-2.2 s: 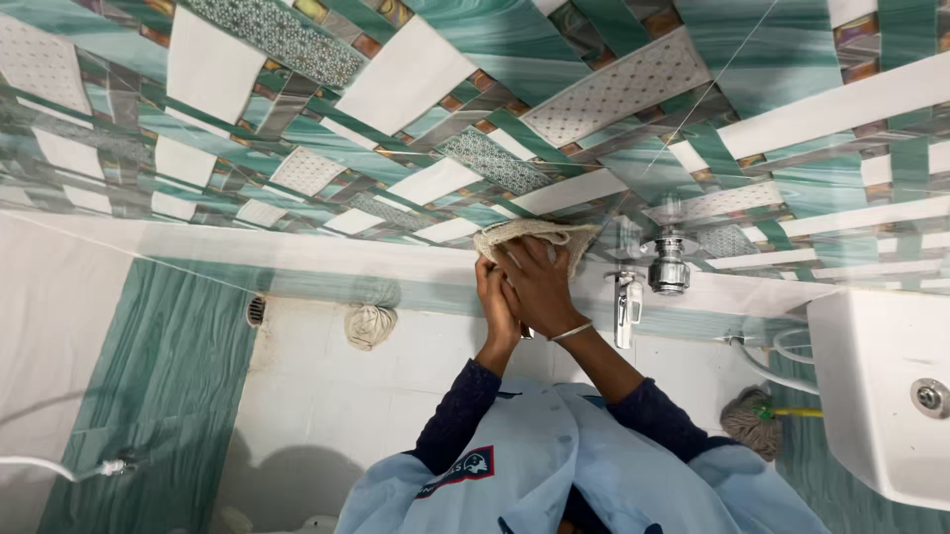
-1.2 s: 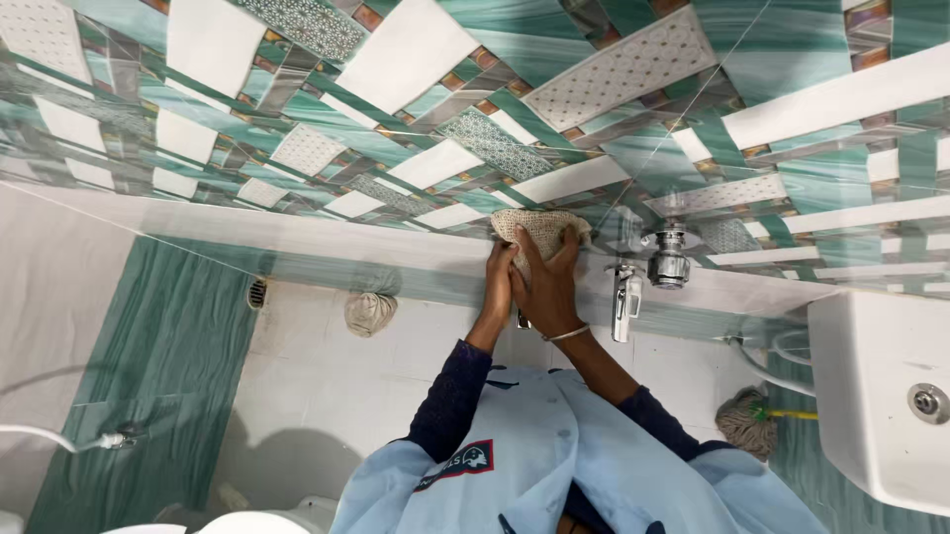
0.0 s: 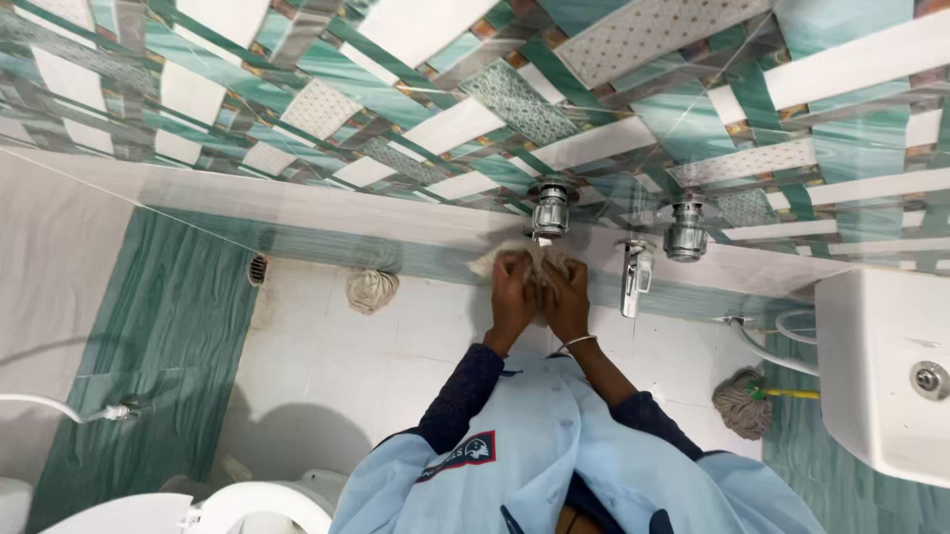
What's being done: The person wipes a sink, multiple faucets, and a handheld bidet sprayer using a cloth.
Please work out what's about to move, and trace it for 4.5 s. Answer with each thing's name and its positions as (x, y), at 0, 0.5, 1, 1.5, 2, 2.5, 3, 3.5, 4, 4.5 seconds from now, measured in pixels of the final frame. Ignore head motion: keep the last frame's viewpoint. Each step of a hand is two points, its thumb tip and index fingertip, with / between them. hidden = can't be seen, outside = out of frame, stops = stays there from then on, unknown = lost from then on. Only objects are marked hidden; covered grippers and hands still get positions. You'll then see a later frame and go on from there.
beige mesh cleaning cloth: (531, 267) (530, 244) (503, 259) (508, 246) (516, 251) (530, 279) (527, 307) (529, 289) stops
left hand: (528, 276)/(526, 253) (535, 258)/(527, 236) (547, 251)/(541, 245) (557, 272)/(559, 257) (544, 277)/(546, 240) (520, 313)/(523, 268) (527, 297)/(529, 282) (515, 239)/(532, 236) (523, 249)/(528, 234) (528, 254)/(533, 230)
right hand: (550, 287)/(545, 261) (534, 265)/(540, 242) (557, 239)/(547, 235) (547, 239)/(528, 236) (556, 252)/(545, 239) (536, 288)/(539, 265) (534, 302)/(542, 279) (546, 259)/(545, 246) (553, 260)/(557, 252) (552, 246)/(548, 238)

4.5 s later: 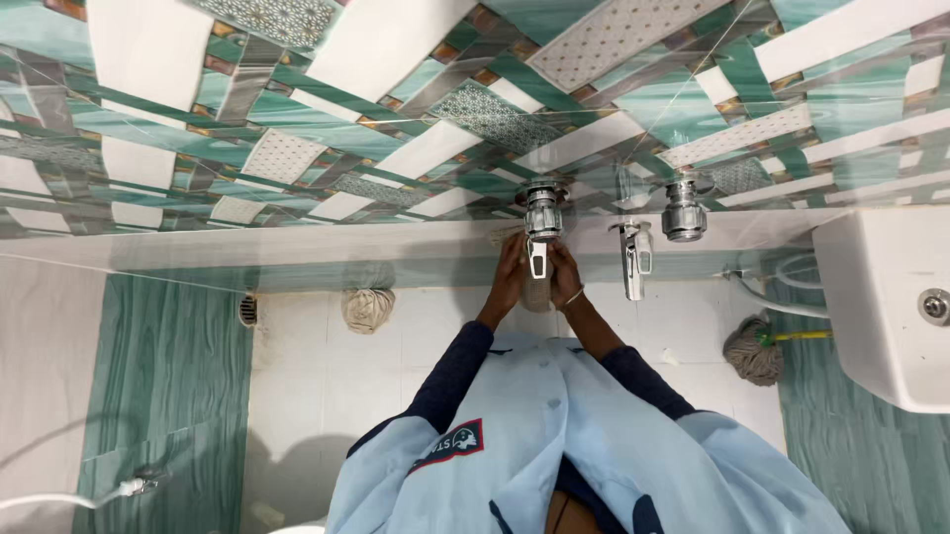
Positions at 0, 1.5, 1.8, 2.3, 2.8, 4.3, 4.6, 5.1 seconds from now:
beige mesh cleaning cloth: (536, 288) (687, 196) (645, 210) (677, 198) (678, 194) (673, 205) (650, 211) (652, 215)
left hand: (526, 255)/(527, 229) (681, 224)/(675, 193) (715, 230)/(720, 202) (694, 230)/(676, 191) (635, 214)/(655, 200) (714, 266)/(665, 210) (738, 276)/(726, 206) (725, 274)/(729, 211)
right hand: (548, 242)/(543, 234) (692, 216)/(704, 190) (698, 217)/(681, 193) (690, 212)/(699, 192) (661, 231)/(658, 208) (689, 209)/(684, 192) (693, 207)/(677, 193) (696, 212)/(676, 196)

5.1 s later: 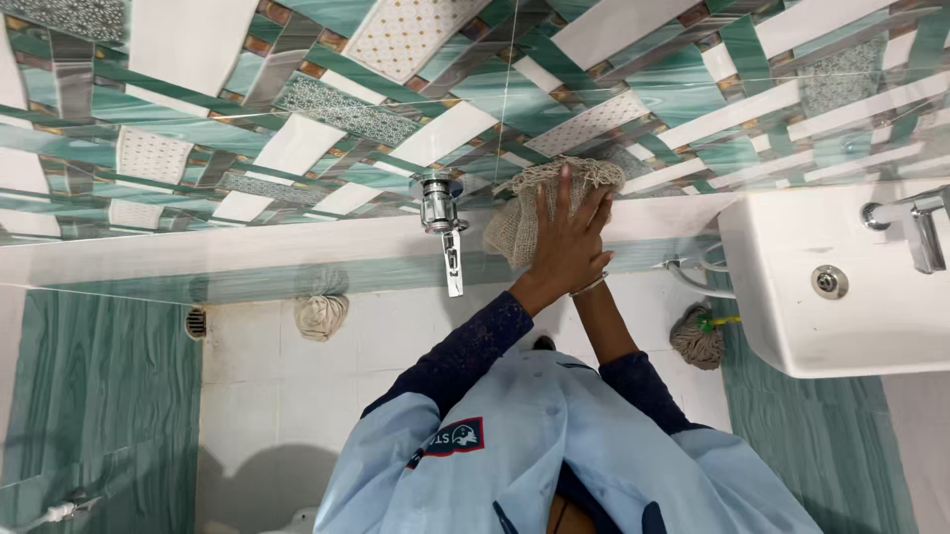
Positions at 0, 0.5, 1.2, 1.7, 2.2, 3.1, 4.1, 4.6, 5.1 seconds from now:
beige mesh cleaning cloth: (546, 205) (543, 207) (550, 204) (570, 206) (548, 249) (550, 254) (554, 282) stops
left hand: (613, 257)/(609, 197) (610, 255)/(605, 201) (611, 252)/(592, 194) (589, 248)/(561, 196) (558, 279)/(537, 249) (563, 244)/(536, 219) (553, 261)/(548, 237) (543, 260)/(539, 230) (536, 254)/(540, 222)
right hand: (589, 201)/(570, 186) (589, 205)/(569, 190) (599, 206)/(574, 188) (581, 211)/(587, 192) (552, 258)/(564, 237) (551, 224)/(554, 218) (547, 242)/(544, 236) (556, 250)/(554, 232) (574, 232)/(564, 218)

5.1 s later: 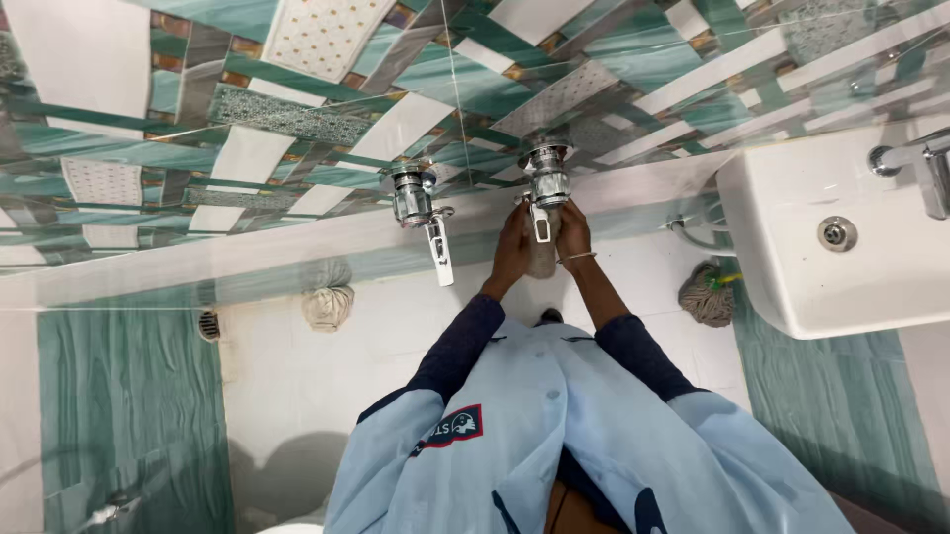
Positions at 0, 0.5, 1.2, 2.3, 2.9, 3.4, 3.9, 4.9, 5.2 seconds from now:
beige mesh cleaning cloth: (542, 255) (533, 257) (540, 259) hidden (542, 184) (519, 191) (549, 207) (533, 380) (574, 333)
left hand: (523, 235)/(525, 201) (522, 230)/(522, 229) (508, 257)/(488, 269) (541, 211)/(536, 187) (540, 205)/(529, 176) (589, 196)/(594, 185) (583, 231)/(593, 212) (518, 352)/(537, 350) (559, 307)/(577, 282)
right hand: (561, 208)/(549, 194) (550, 214)/(536, 207) (576, 248)/(589, 232) (549, 208)/(546, 196) (552, 209)/(564, 177) (579, 198)/(552, 185) (578, 234)/(560, 224) (572, 404)/(613, 359) (583, 347)/(650, 319)

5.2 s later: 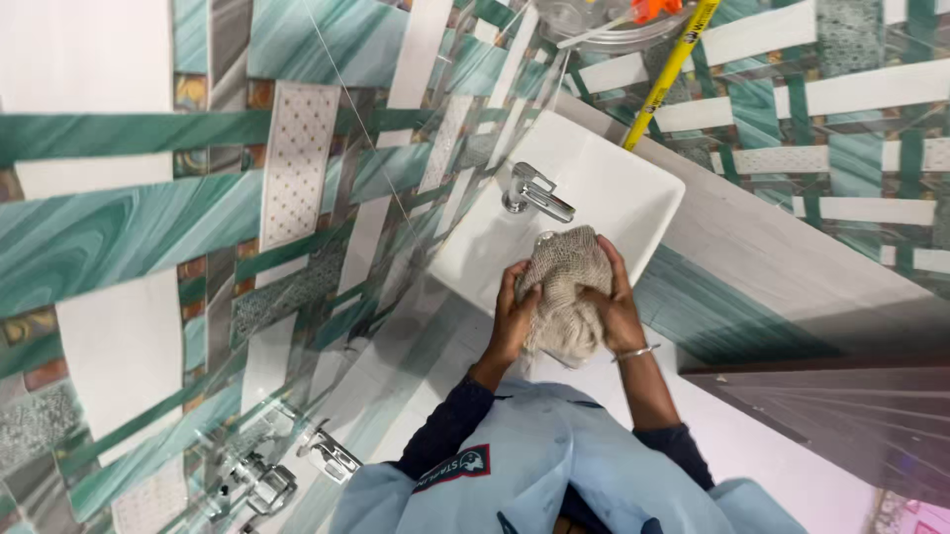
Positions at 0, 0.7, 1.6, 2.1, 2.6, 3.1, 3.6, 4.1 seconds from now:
beige mesh cleaning cloth: (566, 294) (537, 199) (544, 198) (529, 190) (518, 171) (570, 214) (562, 220) (560, 205)
left hand: (540, 286)/(532, 262) (537, 220)/(514, 185) (546, 207)/(519, 178) (537, 201)/(512, 173) (511, 179)/(498, 157) (577, 239)/(565, 213) (549, 217)/(518, 199) (536, 209)/(516, 181)
right hand: (580, 296)/(599, 236) (550, 186)/(543, 178) (539, 176)/(521, 162) (534, 180)/(513, 159) (525, 154)/(518, 156) (580, 217)/(568, 198) (546, 195)/(532, 172) (566, 187)/(545, 156)

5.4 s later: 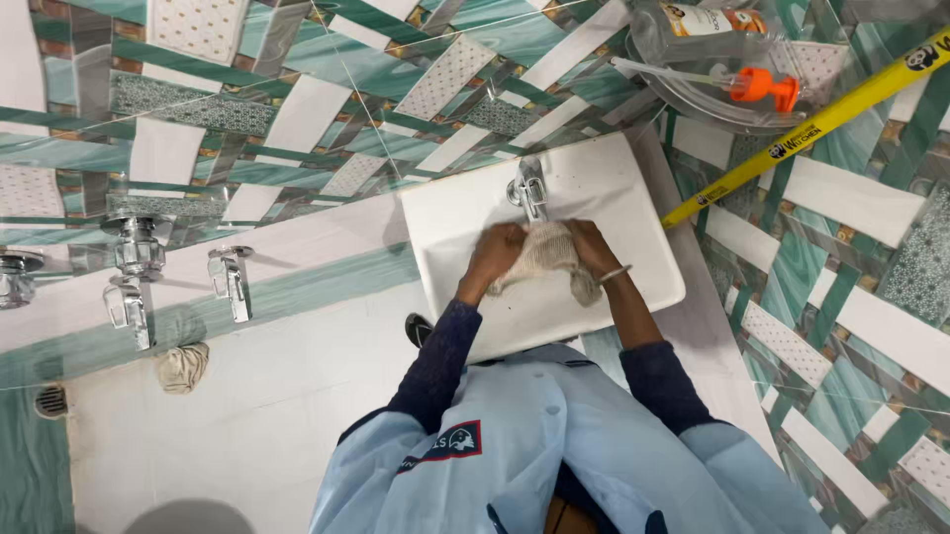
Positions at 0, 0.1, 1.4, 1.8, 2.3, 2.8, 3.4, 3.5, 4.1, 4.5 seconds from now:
beige mesh cleaning cloth: (546, 255) (548, 283) (560, 230) (574, 277) (531, 234) (531, 209) (540, 221) (543, 226) (574, 262) (536, 183)
left hand: (523, 237)/(523, 241) (524, 266)/(523, 266) (552, 159)/(548, 159) (561, 239)/(567, 230) (517, 231)/(517, 219) (502, 178)/(503, 165) (515, 195)/(507, 179) (518, 199)/(510, 186) (562, 263)/(545, 235) (513, 167)/(514, 165)
right hand: (564, 226)/(556, 233) (563, 248)/(560, 249) (541, 177)/(542, 182) (554, 230)/(546, 235) (540, 208)/(546, 196) (549, 188)/(548, 162) (550, 182)/(535, 172) (552, 187)/(535, 187) (586, 241)/(580, 243) (542, 159)/(537, 146)

